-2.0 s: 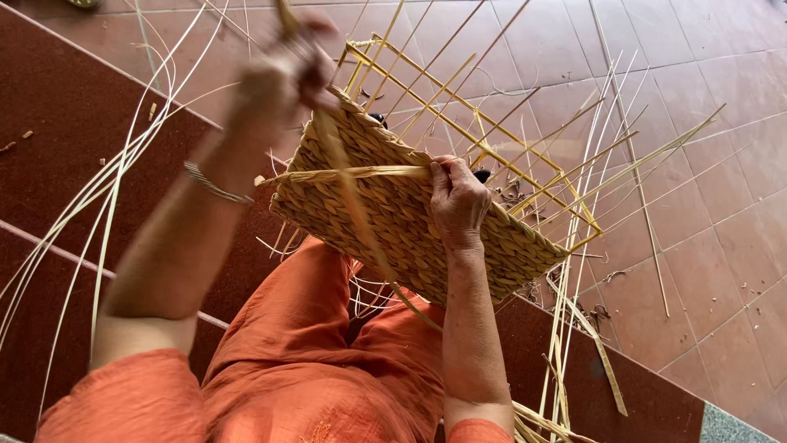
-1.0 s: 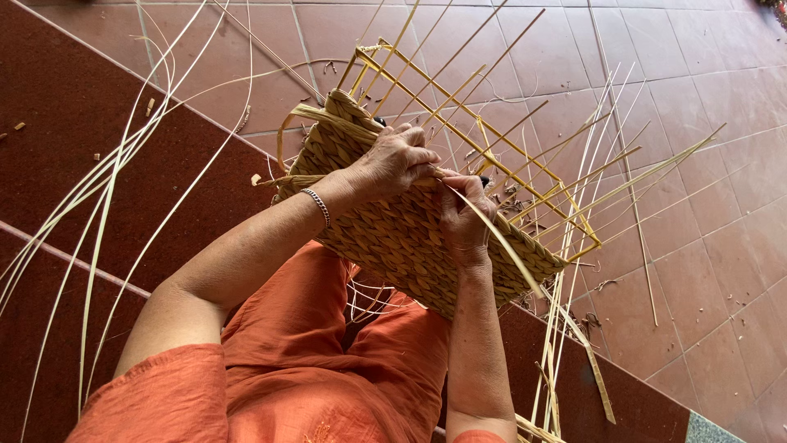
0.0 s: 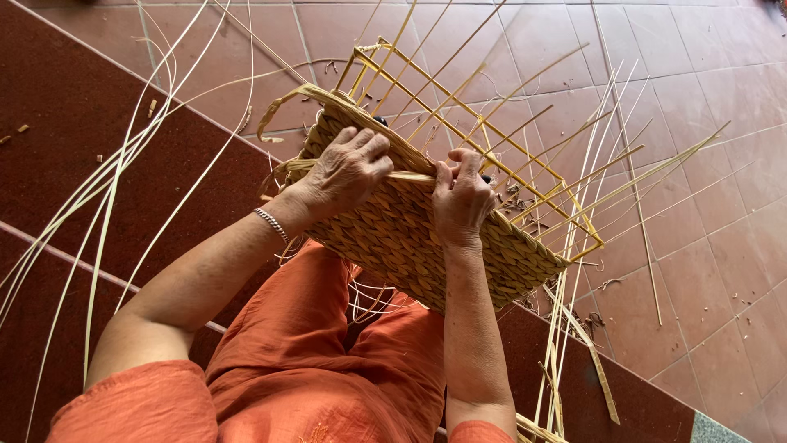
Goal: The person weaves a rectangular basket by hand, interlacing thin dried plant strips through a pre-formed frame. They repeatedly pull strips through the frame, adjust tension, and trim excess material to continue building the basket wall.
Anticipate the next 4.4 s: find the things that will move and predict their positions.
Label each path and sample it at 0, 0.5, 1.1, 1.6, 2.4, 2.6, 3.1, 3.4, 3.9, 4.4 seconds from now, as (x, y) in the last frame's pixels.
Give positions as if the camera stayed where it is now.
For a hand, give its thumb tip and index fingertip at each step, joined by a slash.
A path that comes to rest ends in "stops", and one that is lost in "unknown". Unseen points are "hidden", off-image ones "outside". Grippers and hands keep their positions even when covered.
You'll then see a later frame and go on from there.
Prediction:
woven basket with yellow wire frame: (428, 203) (423, 203) (429, 203) (427, 202) (421, 202) (415, 198) (423, 184) (487, 184) (494, 240) (467, 251)
dried water hyacinth strip: (326, 100) (294, 94) (316, 118) (389, 170) (353, 168) (351, 165) (343, 156) (372, 152) (410, 219) (399, 221)
dried water hyacinth strip: (393, 176) (265, 130) (289, 193) (299, 74) (378, 129) (376, 130) hidden hidden hidden hidden
left hand: (381, 173)/(383, 167) (380, 128)/(383, 119) (427, 129)/(425, 134) (400, 149)/(404, 118) (359, 115)/(341, 105) (350, 113)/(335, 107) (333, 83)/(321, 88) (350, 72)/(339, 79) (399, 162)/(386, 161) (409, 174)/(399, 169)
right hand: (442, 162)/(456, 153) (430, 171)/(429, 157) (438, 159)/(437, 154) (424, 161)/(422, 158) (431, 146)/(436, 156) (496, 187)/(499, 179) (541, 251)/(549, 244) (620, 262)/(621, 256) (589, 321)/(591, 306) (553, 306)/(544, 323)

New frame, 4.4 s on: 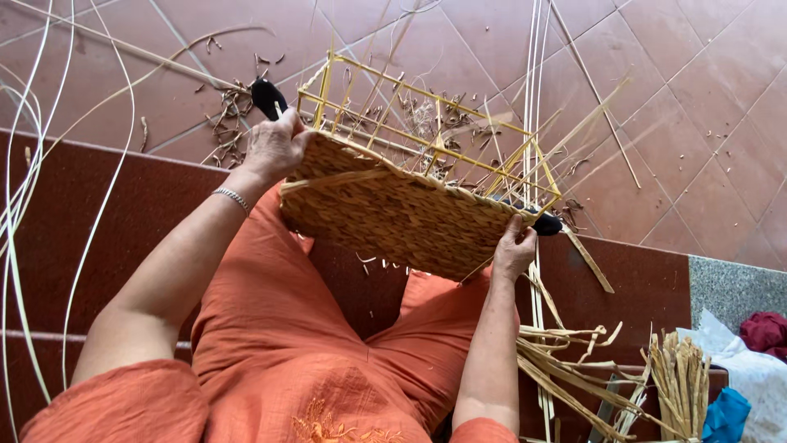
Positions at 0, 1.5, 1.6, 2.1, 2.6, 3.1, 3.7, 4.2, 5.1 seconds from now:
dried water hyacinth strip: (334, 180) (337, 175) (330, 168) (141, 87) (313, 93) (287, 128) (321, 152) (315, 149) (188, 176)
dried water hyacinth strip: hidden (189, 129) (192, 131) (328, 127) (163, 132) (230, 176) (311, 165) (228, 164) (252, 179)
left hand: (320, 127)/(308, 126) (313, 180)/(314, 168) (312, 175)/(309, 169) (295, 122)/(289, 112) (392, 115)/(392, 83) (363, 146)/(370, 148) (306, 143)/(297, 148) (315, 158)/(309, 143) (335, 151)/(347, 132)
right hand: (517, 208)/(516, 227) (390, 133)/(383, 130) (385, 133)/(380, 127) (381, 149)/(378, 144) (390, 149)/(390, 145) (379, 144)/(376, 143) (375, 137)/(380, 142) (375, 135)/(375, 136) (366, 143)/(369, 140)

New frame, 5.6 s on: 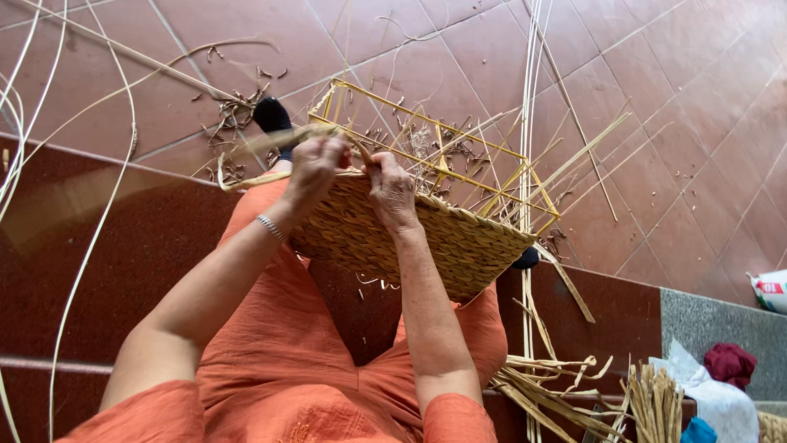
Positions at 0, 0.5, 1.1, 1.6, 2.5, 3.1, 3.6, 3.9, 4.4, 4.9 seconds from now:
dried water hyacinth strip: (277, 177) (323, 171) (315, 182) (233, 193) (293, 136) (190, 181) (192, 165) (221, 148) (217, 158) (213, 167)
dried water hyacinth strip: (252, 145) (214, 147) (192, 146) (169, 130) (184, 193) (305, 195) (317, 185) (186, 205) (195, 171) (278, 45)
left hand: (346, 133)/(354, 140) (323, 163)/(319, 127) (314, 147)/(298, 141) (304, 168)/(308, 161) (332, 136)/(342, 146) (321, 142)/(300, 143) (314, 157)/(298, 147) (290, 174)/(289, 171) (313, 156)/(317, 148) (342, 127)/(339, 130)
right hand: (370, 158)/(369, 159) (346, 161)/(342, 158) (352, 148)/(363, 142) (356, 154)/(347, 146) (359, 152)/(358, 151) (354, 152)/(355, 155) (350, 143)/(362, 136) (341, 148)/(328, 138) (336, 147)/(333, 143) (353, 149)/(351, 147)

